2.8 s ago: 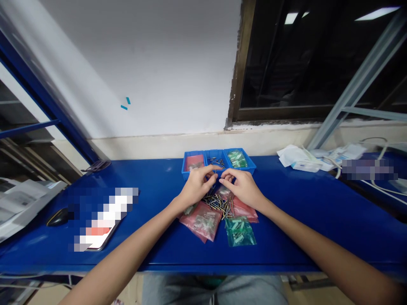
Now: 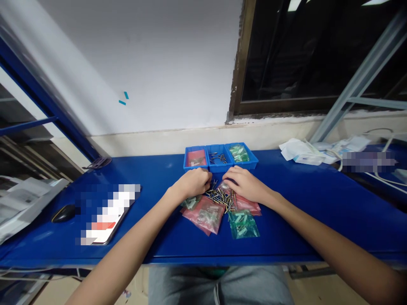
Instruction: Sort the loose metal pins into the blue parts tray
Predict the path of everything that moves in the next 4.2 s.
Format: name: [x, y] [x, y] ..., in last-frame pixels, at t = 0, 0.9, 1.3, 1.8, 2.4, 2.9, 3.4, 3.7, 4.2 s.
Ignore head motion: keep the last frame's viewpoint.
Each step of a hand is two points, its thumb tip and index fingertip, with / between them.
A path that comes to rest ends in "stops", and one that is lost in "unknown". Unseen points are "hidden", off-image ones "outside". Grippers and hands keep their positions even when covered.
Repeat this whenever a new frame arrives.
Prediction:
metal pin: [211, 182] [221, 176] [222, 174] stops
left hand: [207, 182]/[208, 185] [219, 177]/[220, 177] [219, 172]/[221, 171] [221, 174]/[220, 172] [219, 171]/[219, 172] [222, 173]/[223, 172] [221, 176]/[223, 174] [221, 175]/[223, 174] [221, 172]/[223, 168]
right hand: [226, 180]/[222, 183] [226, 177]/[222, 181] [224, 177]/[224, 180] [225, 176]/[225, 181] [225, 174]/[222, 176] [223, 177]/[222, 180] [225, 175]/[224, 180] [226, 172]/[223, 175] [225, 175]/[224, 179]

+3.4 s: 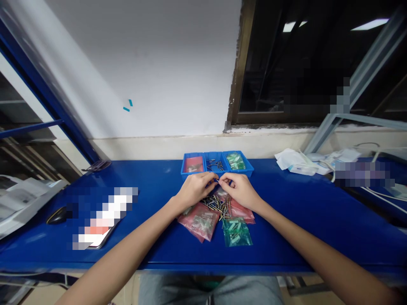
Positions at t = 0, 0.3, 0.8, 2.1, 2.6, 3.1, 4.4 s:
metal pin: [218, 181] [218, 179] [218, 179] [216, 164] hidden hidden hidden
metal pin: hidden hidden hidden hidden hidden [213, 190] [217, 180]
left hand: [216, 183]/[218, 180] [216, 182]/[219, 181] [216, 178]/[218, 175] [203, 164]/[203, 160] [210, 185]/[212, 186] [212, 189]/[213, 188] [217, 174]/[214, 177]
right hand: [220, 182]/[219, 186] [221, 179]/[218, 182] [220, 182]/[219, 186] [218, 164]/[219, 163] [226, 183]/[224, 187] [224, 186]/[223, 191] [220, 186]/[218, 189]

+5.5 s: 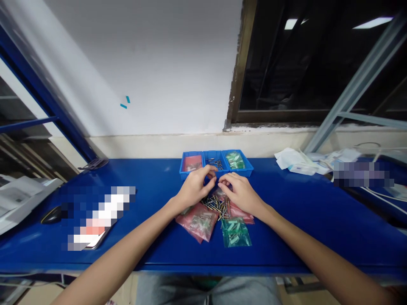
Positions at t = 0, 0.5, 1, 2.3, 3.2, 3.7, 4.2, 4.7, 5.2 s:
metal pin: hidden hidden hidden hidden [211, 190] [217, 184] [219, 183] [219, 181] [217, 177]
left hand: [215, 179]/[220, 172] [219, 177]/[221, 176] [218, 181]/[223, 172] [206, 181]/[209, 181] [206, 189]/[209, 190] [214, 185]/[215, 185] [217, 183]/[220, 183] [216, 182]/[217, 182] [213, 178]/[218, 173]
right hand: [221, 184]/[219, 186] [220, 181]/[218, 185] [222, 178]/[221, 182] [224, 182]/[221, 186] [219, 189]/[219, 197] [221, 185]/[218, 186] stops

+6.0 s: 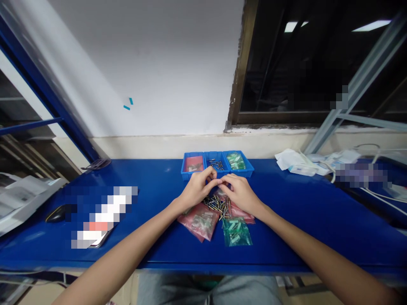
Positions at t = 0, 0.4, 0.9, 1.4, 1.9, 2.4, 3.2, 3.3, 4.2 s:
metal pin: [221, 180] [220, 179] [217, 181] [217, 162] hidden hidden hidden hidden hidden
metal pin: hidden hidden hidden hidden hidden hidden [200, 189] [201, 189] [214, 182]
left hand: [221, 181]/[217, 181] [220, 182]/[221, 175] [217, 178]/[221, 174] [205, 165]/[207, 160] [204, 180]/[207, 181] [195, 186]/[206, 189] [197, 188]/[202, 191] [197, 188]/[202, 191] [208, 181]/[209, 184]
right hand: [220, 184]/[219, 188] [222, 180]/[220, 184] [218, 185]/[217, 187] [220, 163]/[219, 165] [227, 177]/[224, 182] [222, 185]/[219, 191] [221, 185]/[220, 190] [221, 185]/[221, 191] [219, 185]/[215, 185]

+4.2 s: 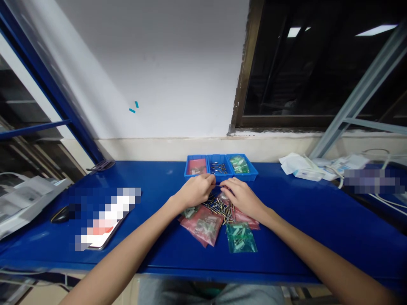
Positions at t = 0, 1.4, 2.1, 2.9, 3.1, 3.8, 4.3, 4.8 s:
metal pin: [218, 186] [223, 185] [222, 183] [225, 172] hidden hidden hidden hidden
left hand: [211, 184]/[212, 187] [222, 183]/[225, 184] [220, 184]/[227, 175] [218, 174]/[218, 172] [208, 166]/[212, 179] [218, 185]/[211, 191] [213, 194]/[214, 193] [209, 191]/[210, 193]
right hand: [222, 188]/[218, 188] [223, 185]/[222, 188] [224, 183]/[225, 191] [228, 172]/[226, 175] [225, 167]/[222, 160] [226, 190]/[225, 193] stops

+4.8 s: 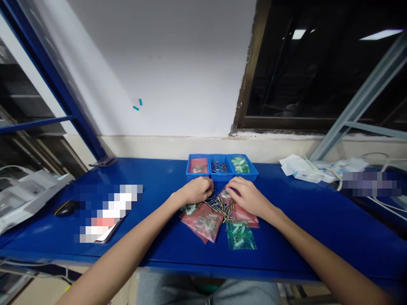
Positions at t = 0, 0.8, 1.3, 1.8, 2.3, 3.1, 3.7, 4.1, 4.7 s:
metal pin: [212, 191] [223, 182] stops
left hand: [211, 190]/[211, 192] [222, 186]/[222, 186] [222, 183]/[220, 183] [217, 183]/[220, 182] [219, 182]/[221, 179] [220, 182]/[222, 179] [223, 179]/[224, 178] [220, 182]/[224, 180] [221, 183]/[224, 181]
right hand: [229, 188]/[227, 192] [226, 183]/[222, 184] [224, 186]/[222, 188] [226, 184]/[225, 189] [226, 182]/[223, 186] [224, 182]/[225, 190] [222, 185]/[221, 188] [226, 182]/[224, 186] [225, 183]/[220, 181]

